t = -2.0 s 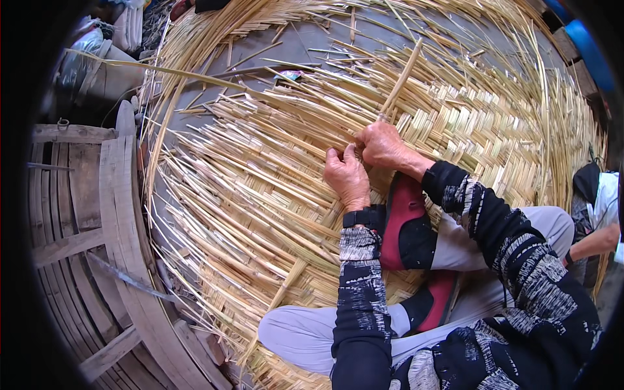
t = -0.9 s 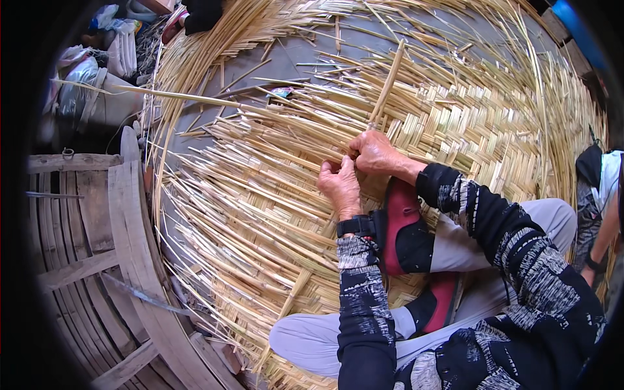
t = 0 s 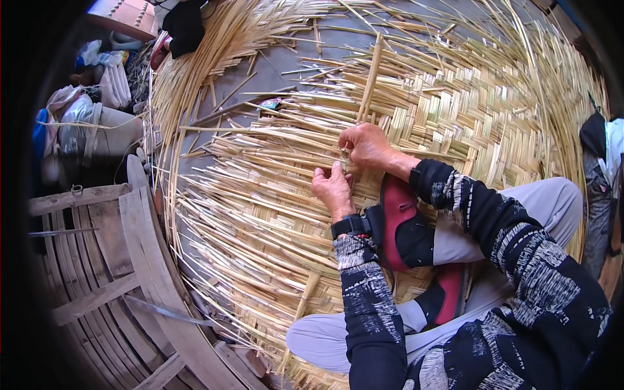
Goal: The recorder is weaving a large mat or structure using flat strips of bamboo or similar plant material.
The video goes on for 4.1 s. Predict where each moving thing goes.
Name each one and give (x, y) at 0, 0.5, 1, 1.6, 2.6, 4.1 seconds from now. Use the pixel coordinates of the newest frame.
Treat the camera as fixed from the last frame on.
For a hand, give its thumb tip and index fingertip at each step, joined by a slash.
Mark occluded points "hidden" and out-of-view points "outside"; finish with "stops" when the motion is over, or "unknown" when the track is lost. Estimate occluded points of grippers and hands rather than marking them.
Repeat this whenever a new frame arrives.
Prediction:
wide flat bamboo strip: (371, 80) (368, 82) (373, 80) (372, 86) (373, 84) (388, 73)
left hand: (338, 160)/(335, 161) (339, 163)/(333, 158) (338, 160)/(335, 162) (352, 160)/(344, 158) (356, 166)/(349, 171) (358, 177)/(341, 159)
right hand: (353, 149)/(342, 144) (357, 166)/(347, 164) (350, 166)/(350, 159) (356, 160)/(352, 157) (355, 158)/(351, 157) (369, 127)/(371, 120)

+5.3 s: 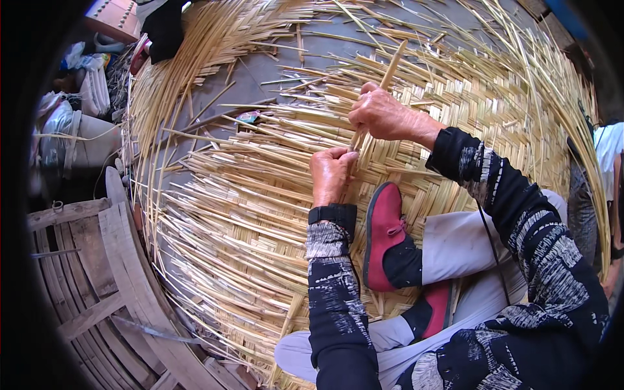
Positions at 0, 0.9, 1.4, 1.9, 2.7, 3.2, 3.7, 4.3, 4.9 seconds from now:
wide flat bamboo strip: (386, 80) (330, 107) (311, 110) (310, 113) (314, 108) hidden hidden hidden hidden
long thin bamboo strip: hidden hidden hidden hidden hidden hidden (551, 70) (496, 90) (503, 105)
left hand: (355, 154)/(352, 153) (344, 155)/(341, 155) (338, 156)/(338, 160) (339, 155)/(338, 158) (338, 159)/(339, 154) (328, 163)/(325, 159) (328, 190)/(325, 181) (367, 279)/(366, 273) (384, 289)/(382, 283)
right hand: (363, 124)/(365, 127) (367, 105)/(365, 104) (380, 84)/(378, 83) (392, 86)/(388, 86) (372, 160)/(361, 142) (367, 167)/(351, 143) (547, 145)/(551, 136) (512, 193)/(511, 190) (510, 197)/(509, 198)

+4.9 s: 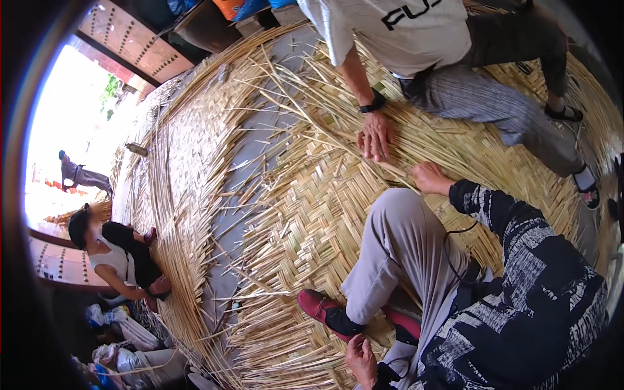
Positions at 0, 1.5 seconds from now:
right hand: (420, 181)/(422, 180) (412, 173)/(408, 168)

